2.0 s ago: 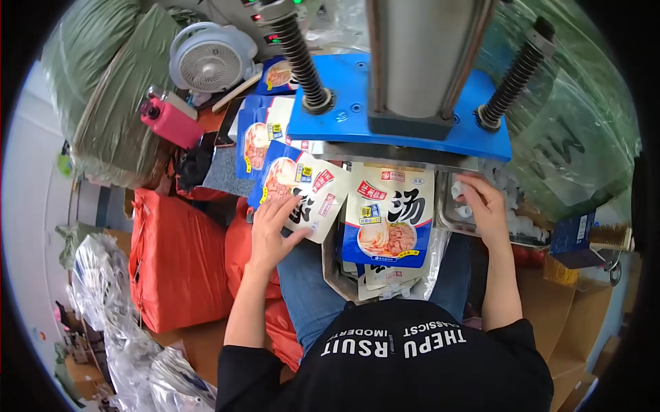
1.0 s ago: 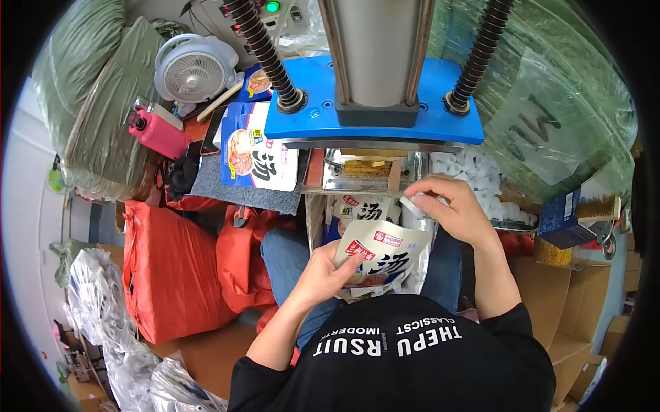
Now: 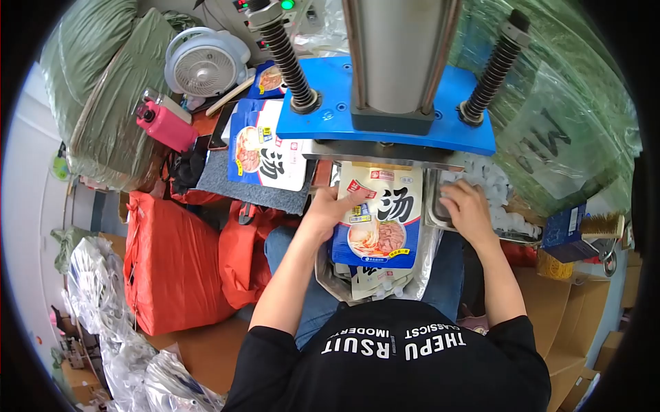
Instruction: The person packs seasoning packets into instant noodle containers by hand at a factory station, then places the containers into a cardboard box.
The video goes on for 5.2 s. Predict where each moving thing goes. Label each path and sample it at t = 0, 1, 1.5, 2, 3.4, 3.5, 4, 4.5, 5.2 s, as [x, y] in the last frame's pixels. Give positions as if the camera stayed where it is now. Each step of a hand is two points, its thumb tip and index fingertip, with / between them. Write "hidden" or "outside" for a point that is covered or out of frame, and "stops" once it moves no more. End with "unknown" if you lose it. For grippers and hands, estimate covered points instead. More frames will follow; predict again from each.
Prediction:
blue and white soup pouch: [377, 216] [362, 216] hidden hidden hidden hidden hidden hidden hidden
blue and white soup pouch: [268, 152] [382, 271] [378, 217] [376, 215] hidden hidden hidden hidden hidden
blue and white soup pouch: hidden [268, 152] [268, 152] [282, 178] [371, 211] [371, 211] [371, 211] hidden hidden
blue and white soup pouch: hidden hidden hidden [257, 138] [286, 182] [276, 186] [376, 262] [378, 211] [378, 211]
blue and white soup pouch: hidden hidden hidden hidden [256, 135] [256, 135] [256, 135] [256, 135] [366, 242]
white plastic spout: hidden hidden hidden hidden hidden [439, 192] [392, 216] [388, 197] [383, 171]
left hand: [363, 195]/[364, 193] [370, 262]/[371, 263] [357, 196]/[355, 195] [283, 205]/[284, 195] [281, 210]/[284, 198] [282, 206]/[280, 196] [367, 253]/[369, 248] [317, 175]/[303, 166] [354, 261]/[352, 251]
right hand: [447, 203]/[447, 191] [400, 240]/[392, 218] [446, 186]/[446, 175] [448, 195]/[443, 186] [458, 180]/[457, 169] [448, 192]/[442, 186] [404, 225]/[400, 202] [447, 185]/[450, 178] [399, 237]/[394, 223]

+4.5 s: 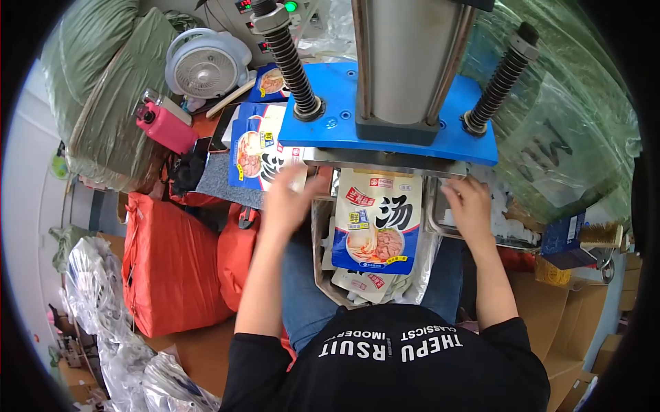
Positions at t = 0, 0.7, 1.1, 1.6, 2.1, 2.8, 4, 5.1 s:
blue and white soup pouch: [263, 151] [367, 250] [389, 259] [386, 263] [387, 264] [379, 221] [379, 221] hidden
blue and white soup pouch: hidden [270, 159] [270, 159] [270, 159] [270, 159] [265, 153] [393, 261] [378, 221]
blue and white soup pouch: hidden hidden hidden hidden hidden hidden [271, 160] [283, 184]
white plastic spout: [390, 205] [385, 179] hidden hidden hidden hidden hidden hidden
white plastic spout: hidden [396, 238] [421, 210] [409, 216] [412, 222] hidden hidden hidden
left hand: [318, 181]/[304, 172] [354, 268]/[352, 258] [378, 260]/[375, 256] [379, 253]/[380, 248] [382, 258]/[381, 252] [295, 170]/[280, 154] [385, 264]/[380, 260] [281, 210]/[280, 203]
right hand: [448, 192]/[451, 185] [400, 245]/[395, 231] [424, 210]/[420, 202] [416, 226]/[413, 198] [416, 225]/[410, 204] [443, 211]/[442, 200] [416, 244]/[412, 231] [454, 195]/[455, 184]

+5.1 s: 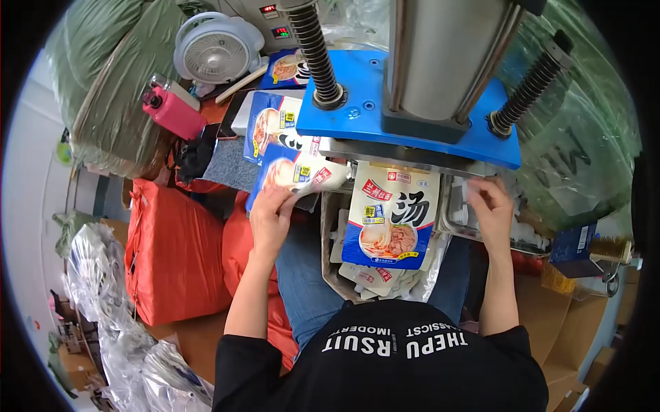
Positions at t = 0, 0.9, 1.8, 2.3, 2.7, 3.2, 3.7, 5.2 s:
blue and white soup pouch: [296, 175] [393, 219] [398, 203] hidden hidden hidden hidden hidden
blue and white soup pouch: [276, 126] [276, 126] [383, 238] [397, 217] [401, 220] [401, 220] hidden hidden
blue and white soup pouch: hidden hidden [287, 142] [287, 142] [287, 151] [332, 211] [391, 242] [383, 265]
white plastic spout: hidden hidden hidden hidden [467, 185] [430, 229] [403, 182] hidden
left hand: [291, 201]/[291, 193] [382, 196]/[382, 191] [358, 260]/[356, 248] [378, 196]/[380, 194] [306, 200]/[300, 173] [323, 236]/[324, 223] [380, 224]/[380, 218] [328, 262]/[326, 254]
right hand: [470, 195]/[471, 183] [458, 223]/[455, 206] [419, 241]/[412, 218] [467, 192]/[467, 177] [467, 190]/[465, 180] [429, 238]/[429, 224] [458, 231]/[460, 225] [430, 270]/[443, 250]

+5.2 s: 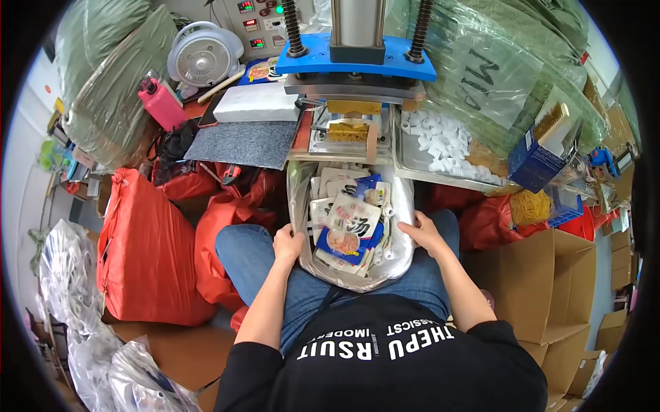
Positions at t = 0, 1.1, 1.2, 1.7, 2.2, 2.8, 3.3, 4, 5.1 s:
clear plastic bag of pouches: [351, 227] [356, 206] [354, 207] [337, 194] [329, 193] [342, 196] [343, 201] [347, 196] [350, 201]
left hand: [300, 233]/[297, 229] [334, 197]/[338, 199] [349, 196]/[353, 191] [355, 196]/[352, 171] [331, 195]/[339, 194] [341, 192]/[338, 192] [336, 191]/[335, 196] [346, 193]/[346, 191] [340, 197]/[337, 195]
right hand: [400, 224]/[409, 211] [402, 224]/[397, 219] [383, 219]/[378, 216] [361, 184]/[361, 184] [336, 200]/[335, 200] [342, 187]/[340, 189] [343, 190]/[344, 190] [353, 197]/[346, 192] [348, 200]/[344, 202]

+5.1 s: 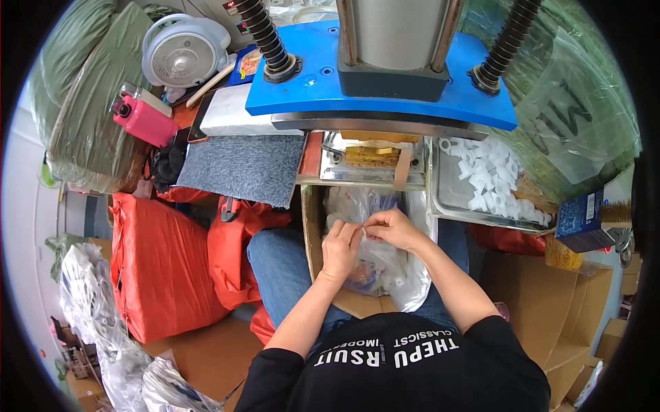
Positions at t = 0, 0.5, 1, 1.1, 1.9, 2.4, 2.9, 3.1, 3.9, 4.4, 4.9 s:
clear plastic bag of pouches: [371, 245] [367, 244] [365, 244] [365, 244] [364, 243] [365, 243] [365, 242] [367, 242] [358, 267] [243, 404] hidden
left hand: [359, 229]/[356, 228] [362, 232]/[359, 231] [359, 230]/[358, 230] [358, 231]/[357, 232] [355, 236]/[354, 235] [356, 235]/[354, 236] [360, 243]/[355, 250] [365, 240]/[358, 224] [340, 335]/[339, 326] [221, 402]/[227, 388] unknown
right hand: [368, 229]/[364, 231] [371, 228]/[368, 225] [370, 234]/[372, 228] [371, 234]/[371, 228] [363, 238]/[356, 220] [368, 225]/[363, 227] [371, 212]/[376, 217] [369, 230]/[372, 230] [365, 216]/[365, 206] [391, 176]/[369, 156] [187, 334]/[163, 327]

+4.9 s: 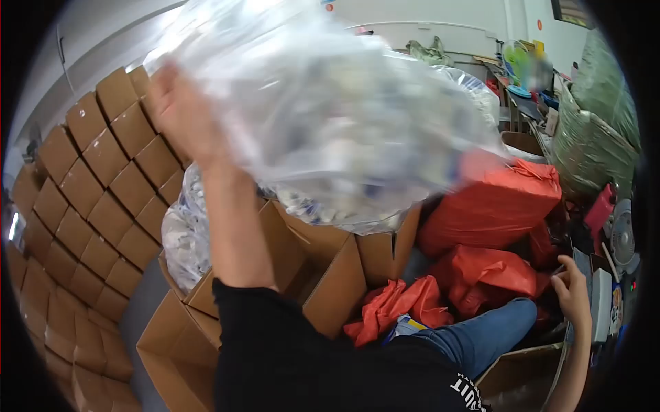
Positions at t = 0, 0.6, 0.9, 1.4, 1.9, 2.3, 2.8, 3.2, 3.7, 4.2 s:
clear plastic bag of pouches: [330, 118] [186, 247] [189, 245] hidden hidden hidden hidden hidden hidden hidden
empty clear plastic bag: hidden hidden hidden hidden hidden outside outside outside outside [498, 402]
open cardboard box: [521, 381] [521, 381] [521, 381] [521, 381] [501, 394] [506, 394] [508, 389] stops
left hand: [177, 61]/[185, 55] [207, 254]/[196, 252] [217, 243]/[195, 244] [508, 322]/[525, 316] [457, 395]/[456, 395] outside/[486, 409] outside outside [489, 384]/[491, 382] [477, 362]/[481, 357]
right hand: [558, 280]/[561, 260] [541, 332]/[544, 321] [539, 338]/[543, 325] outside outside outside outside outside outside outside

